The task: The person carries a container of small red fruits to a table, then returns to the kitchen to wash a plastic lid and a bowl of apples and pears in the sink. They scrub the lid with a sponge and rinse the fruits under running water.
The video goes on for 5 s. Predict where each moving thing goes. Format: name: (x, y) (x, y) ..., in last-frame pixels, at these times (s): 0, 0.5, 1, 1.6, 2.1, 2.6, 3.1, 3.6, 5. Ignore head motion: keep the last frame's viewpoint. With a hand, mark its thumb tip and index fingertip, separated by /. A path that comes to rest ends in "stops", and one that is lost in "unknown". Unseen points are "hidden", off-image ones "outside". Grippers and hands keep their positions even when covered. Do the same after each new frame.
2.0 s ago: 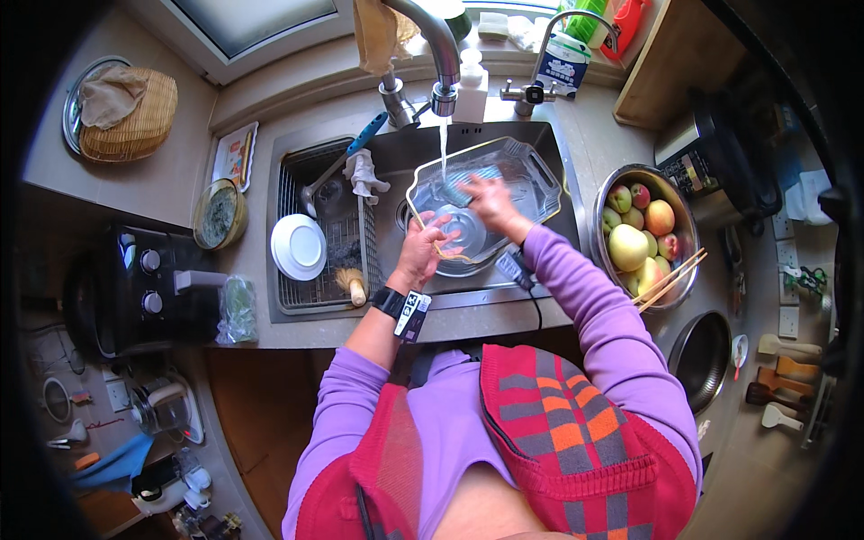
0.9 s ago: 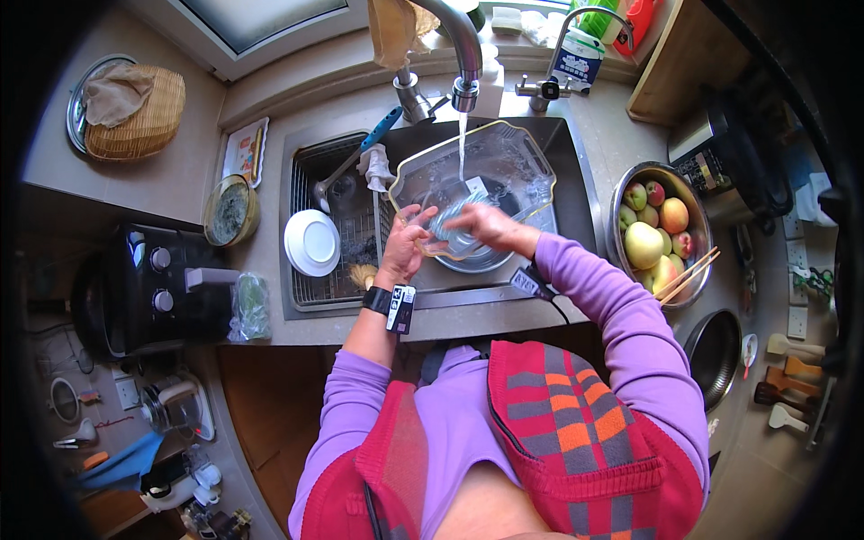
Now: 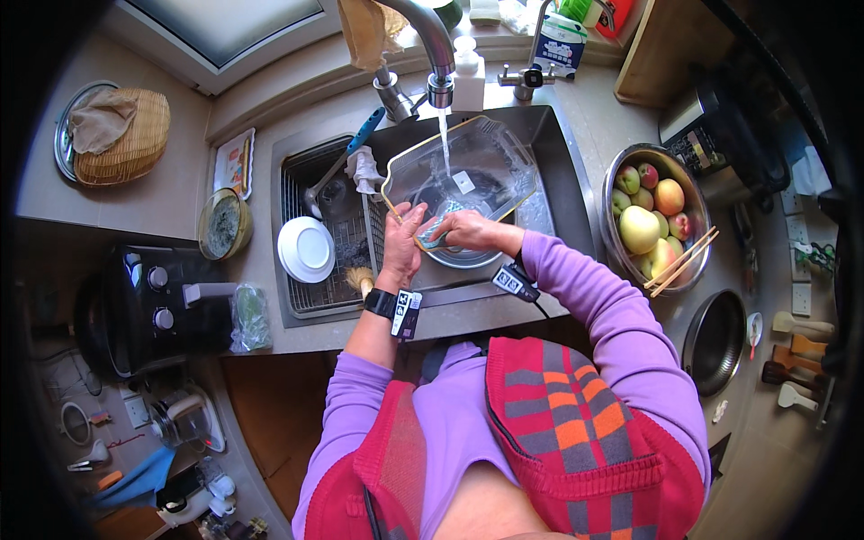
clear plastic tray with gold rim: (460, 182) (450, 185) (446, 201) (454, 206) (456, 202) (462, 204) (459, 182) (460, 186) (452, 188)
blue-green scrubbing cloth: (437, 231) (455, 232) (532, 188) (488, 155) (491, 150) (486, 156) (429, 228) (432, 235) (437, 219)
left hand: (415, 209)/(409, 203) (416, 221)/(403, 206) (415, 244)/(401, 223) (423, 253)/(408, 228) (427, 252)/(413, 227) (431, 252)/(418, 226) (401, 211)/(407, 205) stops
right hand: (451, 242)/(435, 239) (455, 245)/(447, 249) (497, 188)/(500, 189) (487, 164)/(482, 158) (494, 162)/(491, 160) (485, 165)/(478, 156) (430, 239)/(413, 237) (454, 241)/(433, 239) (453, 111)/(446, 111)

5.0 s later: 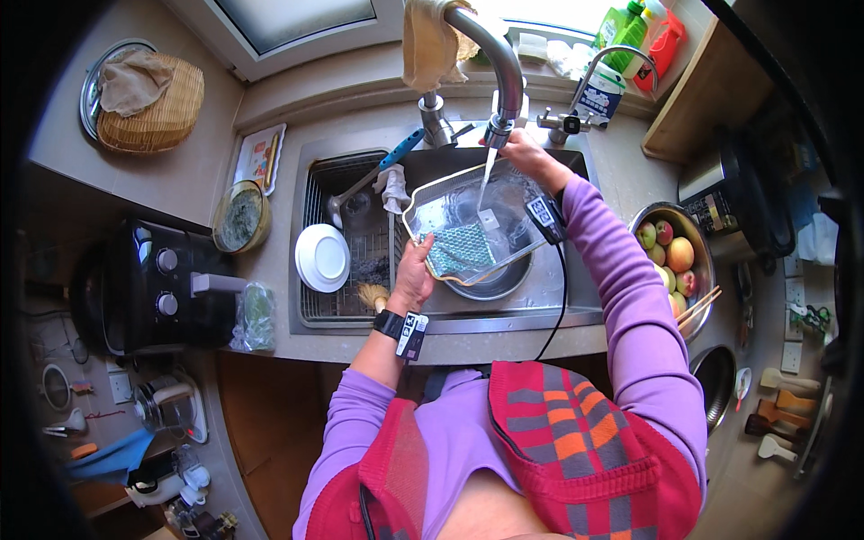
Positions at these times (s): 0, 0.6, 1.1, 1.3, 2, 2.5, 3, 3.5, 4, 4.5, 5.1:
clear plastic tray with gold rim: (478, 220) (475, 218) (491, 214) (514, 221) (564, 242) (553, 246) (543, 242) (515, 225) (493, 229) (506, 236) (472, 238)
blue-green scrubbing cloth: (459, 248) (461, 242) (513, 209) (568, 221) (565, 257) (574, 254) (569, 244) (562, 230) (550, 208) (576, 200) (586, 218)
left hand: (424, 234)/(434, 230) (430, 231)/(433, 225) (454, 219)/(444, 215) (488, 233)/(473, 215) (507, 278)/(510, 247) (490, 281)/(497, 255) (477, 280)/(482, 255) (452, 268)/(451, 244) (440, 265)/(443, 240) (435, 273)/(436, 244) (403, 254)/(401, 242)
right hand: (491, 144)/(483, 144) (470, 231)/(467, 211) (509, 221)/(519, 206) (554, 224)/(566, 227) (556, 243)/(558, 255) (571, 243)/(568, 233) (571, 232)/(574, 239) (574, 219)/(578, 222) (527, 189)/(529, 176) (562, 188)/(564, 183) (584, 201)/(583, 207)

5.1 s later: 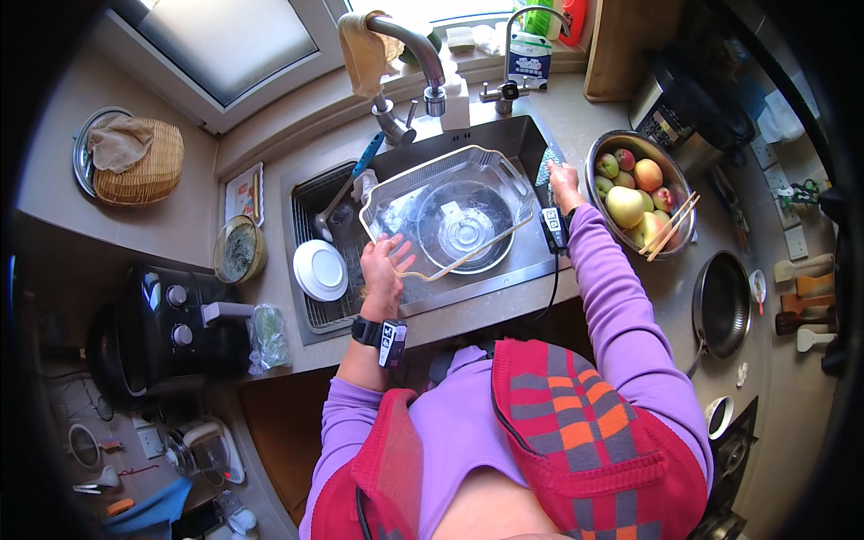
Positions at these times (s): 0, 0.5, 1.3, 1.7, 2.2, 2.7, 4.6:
clear plastic tray with gold rim: (448, 213) (447, 205) (461, 237) (395, 214) (301, 236) (332, 238) (474, 184)
blue-green scrubbing cloth: (547, 167) (537, 177) (506, 182) (486, 186) (364, 229) (358, 261) hidden
pair of wooden chopsticks: (671, 225) (671, 225) (671, 225) (671, 225) (671, 225) (671, 225) (689, 199)
left hand: (389, 242)/(386, 235) (407, 242)/(389, 215) (419, 276)/(430, 259) (347, 286)/(328, 268) (295, 324)/(261, 318) (321, 330)/(284, 321) (410, 221)/(402, 207)
right hand: (547, 160)/(548, 167) (536, 171)/(534, 174) (527, 158)/(515, 152) (489, 174)/(485, 168) (377, 205)/(379, 204) (421, 159)/(426, 162) (679, 231)/(691, 227)

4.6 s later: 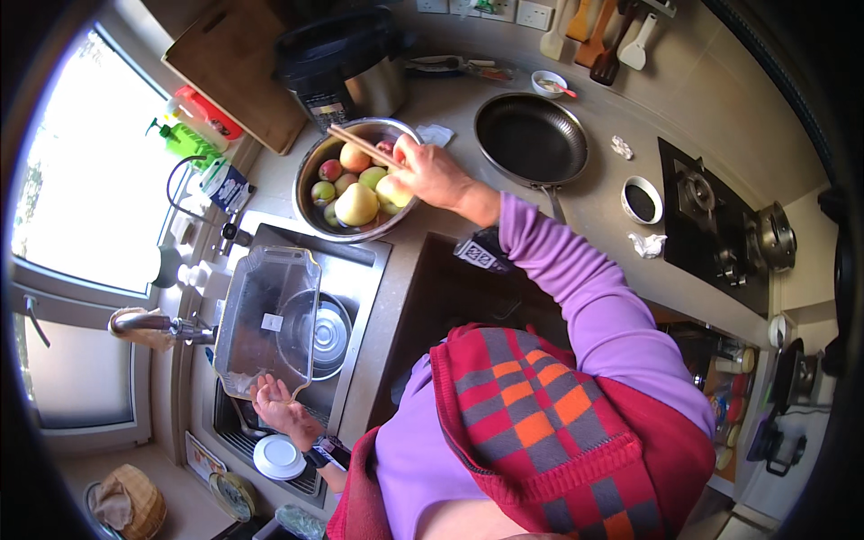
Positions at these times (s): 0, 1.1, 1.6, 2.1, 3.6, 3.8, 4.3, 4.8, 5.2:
clear plastic tray with gold rim: (269, 321) (262, 338) (274, 340) (270, 370) (280, 482) (275, 483) (266, 480) (267, 492) (270, 496)
pair of wooden chopsticks: (367, 147) hidden (540, 134) stops
empty steel bowl: (315, 336) (315, 336) (315, 336) (315, 336) (306, 344) (294, 351) (286, 351) (307, 303) (287, 350)
left hand: (263, 389)/(254, 383) (265, 404)/(254, 402) (274, 403)/(265, 401) (281, 431)/(273, 430) (324, 535)/(319, 537) (320, 536)/(315, 537) (309, 533)/(305, 536) outside outside
right hand: (394, 173)/(400, 155) (532, 92)/(547, 87) (413, 187)/(408, 191) (415, 182)/(411, 189) (335, 314)/(340, 314) (328, 320)/(330, 320) (338, 313)/(340, 312) (334, 273)/(336, 276) (302, 310)/(305, 311)

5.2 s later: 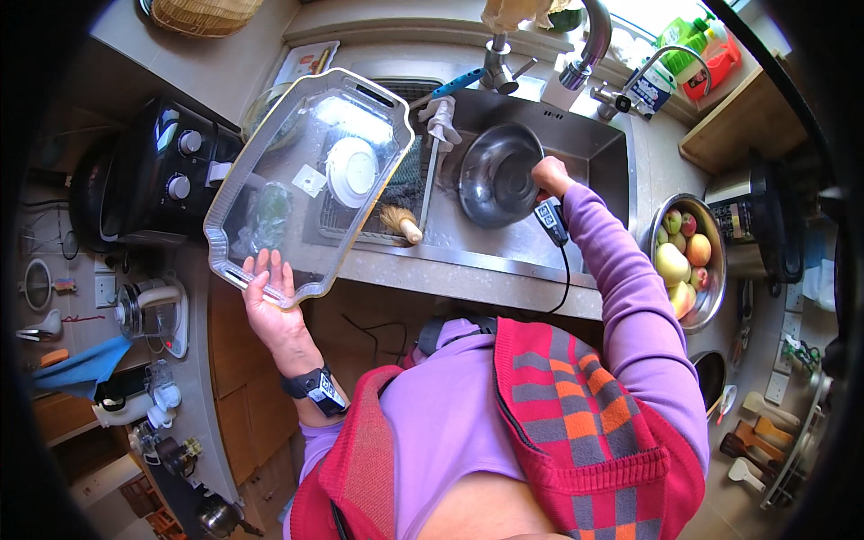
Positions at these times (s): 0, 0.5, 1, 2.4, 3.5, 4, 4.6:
clear plastic tray with gold rim: (311, 184) (327, 168) (291, 178) (363, 158) (354, 148) (317, 188) (333, 218)
large steel bowl of fruit: (683, 262) (683, 262) (683, 262) (683, 262) (656, 243) (557, 185) (510, 196)
empty steel bowl: (501, 174) (545, 178) (457, 127) (365, 55) stops
large pale yellow apple: (671, 265) (671, 265) (671, 265) (671, 265) (641, 250) (548, 202) (508, 211)
left hand: (262, 273)/(249, 257) (273, 253)/(263, 236) (245, 284)/(243, 262) (287, 232)/(291, 212) (293, 229)/(288, 212) (269, 290)/(263, 270) (296, 317)/(285, 299)
right hand: (536, 181)/(535, 184) (584, 168)/(585, 157) (519, 160)/(519, 154) (607, 257)/(580, 254) (661, 306)/(659, 296) (597, 230)/(594, 228) (553, 218)/(549, 217)

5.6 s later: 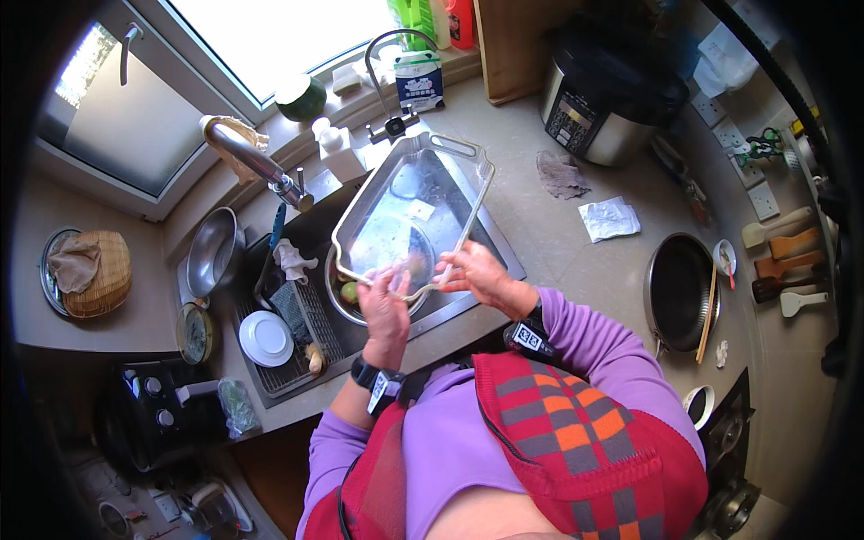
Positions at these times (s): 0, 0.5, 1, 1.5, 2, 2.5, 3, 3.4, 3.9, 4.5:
clear plastic tray with gold rim: (413, 216) (498, 176) (515, 173) stops
large pale yellow apple: (387, 285) (386, 285) (386, 285) (386, 285) (386, 289) (364, 271) (363, 253) (371, 262) (374, 260) (368, 269)
left hand: (388, 272)/(373, 264) (376, 286)/(380, 281) (320, 315)/(327, 309) (328, 308)/(334, 305) (334, 295)/(338, 294) (337, 265)/(342, 265) (353, 240)/(360, 238) (355, 252)/(372, 248) (363, 261)/(365, 242) (347, 253)/(368, 252)
right hand: (443, 253)/(444, 254) (545, 199)/(539, 194) (561, 187)/(559, 187) (459, 199)/(458, 191) (407, 296)/(383, 283) (353, 260)/(355, 269) (361, 242)/(360, 234) (357, 242)/(358, 241) (369, 234)/(363, 237) (361, 248)/(361, 250)

